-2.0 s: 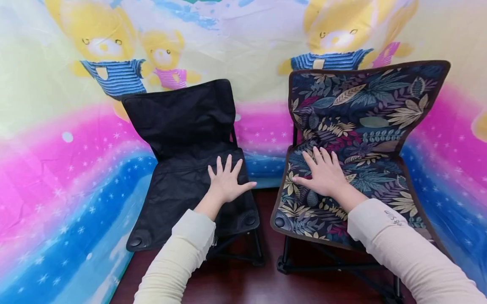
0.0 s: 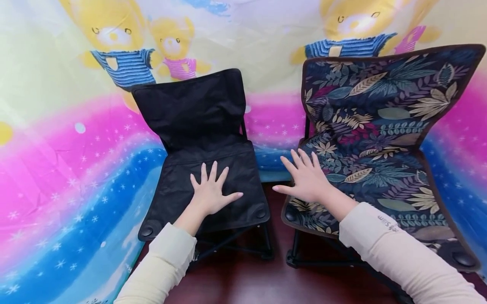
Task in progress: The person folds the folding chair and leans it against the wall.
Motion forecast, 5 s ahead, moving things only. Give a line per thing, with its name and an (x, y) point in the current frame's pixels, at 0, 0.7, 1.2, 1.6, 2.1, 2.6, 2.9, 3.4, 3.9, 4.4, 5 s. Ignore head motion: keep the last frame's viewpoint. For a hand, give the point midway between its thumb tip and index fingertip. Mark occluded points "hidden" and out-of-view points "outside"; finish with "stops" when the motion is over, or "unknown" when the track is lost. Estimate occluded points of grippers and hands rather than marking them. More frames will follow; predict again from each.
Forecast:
left hand: (237, 179) (224, 189) (216, 197) (210, 203) (203, 208) (190, 214) (185, 218) (179, 223) (176, 227) (172, 231) (164, 232)
right hand: (281, 172) (266, 182) (259, 191) (254, 199) (250, 209) (248, 217) (246, 220) (245, 224) (244, 227) (245, 227) (248, 226)

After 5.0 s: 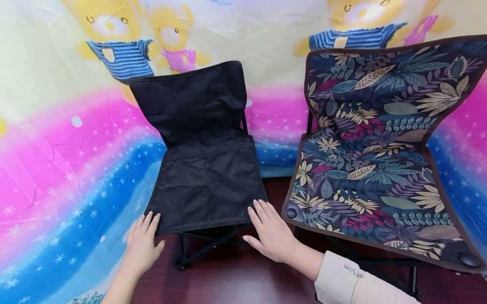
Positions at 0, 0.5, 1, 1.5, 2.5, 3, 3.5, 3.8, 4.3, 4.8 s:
left hand: (163, 228) (159, 226) (157, 227) (155, 226) (152, 225) (154, 225) (155, 224) (155, 221) (155, 220) (156, 217)
right hand: (248, 223) (255, 219) (259, 215) (260, 215) (260, 212) (256, 214) (253, 214) (253, 213) (252, 212) (251, 209)

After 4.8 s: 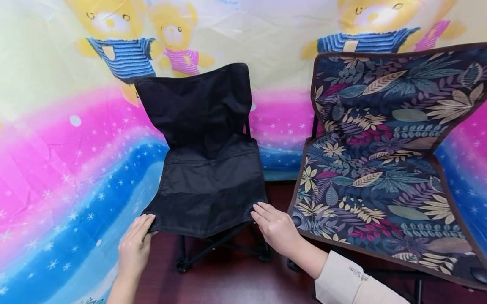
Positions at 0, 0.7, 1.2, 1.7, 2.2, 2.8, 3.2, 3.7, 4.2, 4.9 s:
black folding chair: (209, 160) (211, 160) (212, 160) (213, 161) (213, 163) (216, 164) stops
left hand: (156, 222) (160, 217) (163, 215) (164, 213) (167, 210) (172, 208) (174, 206) (177, 204) (178, 203) (182, 200)
right hand: (255, 216) (254, 211) (253, 210) (250, 210) (248, 208) (248, 206) (247, 206) (246, 204) stops

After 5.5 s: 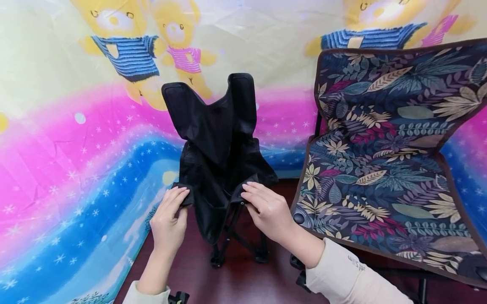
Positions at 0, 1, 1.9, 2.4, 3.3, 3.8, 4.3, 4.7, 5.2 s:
left hand: (189, 195) (197, 192) (203, 191) (205, 190) (209, 189) (213, 188) (216, 188) stops
right hand: (245, 197) (241, 196) (240, 195) (240, 194) (237, 194) stops

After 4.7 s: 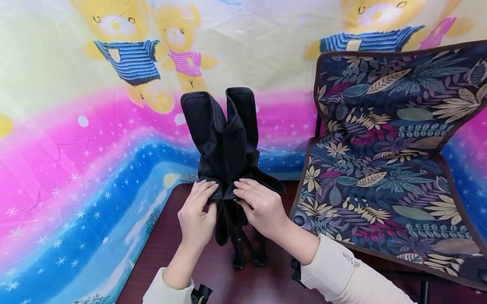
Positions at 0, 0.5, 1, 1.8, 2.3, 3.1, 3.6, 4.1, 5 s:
left hand: (217, 189) (217, 189) (218, 189) (215, 192) (204, 196) (214, 217) (219, 225) (222, 232) (231, 243)
right hand: (236, 195) (236, 194) (237, 194) (244, 196) (256, 200) (259, 220) (261, 226) (264, 229) (268, 232)

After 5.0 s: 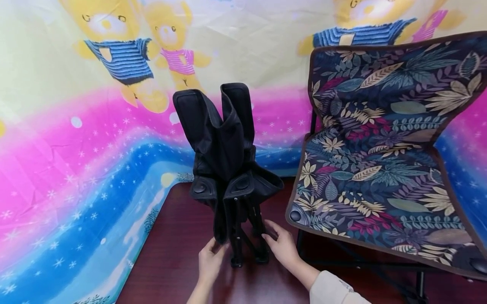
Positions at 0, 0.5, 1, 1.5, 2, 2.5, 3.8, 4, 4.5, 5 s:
black folding chair: (225, 169) (225, 169) (226, 169) (226, 168) (226, 169) (227, 168) (226, 160) (226, 159) (226, 157) (225, 154)
left hand: (229, 241) (233, 244) (234, 244) (235, 240) (235, 237) (235, 236) (234, 228) (234, 226) (233, 225) (233, 220)
right hand: (265, 229) (265, 233) (264, 232) (263, 231) (262, 232) (262, 232) (261, 223) (260, 221) (261, 219) (258, 214)

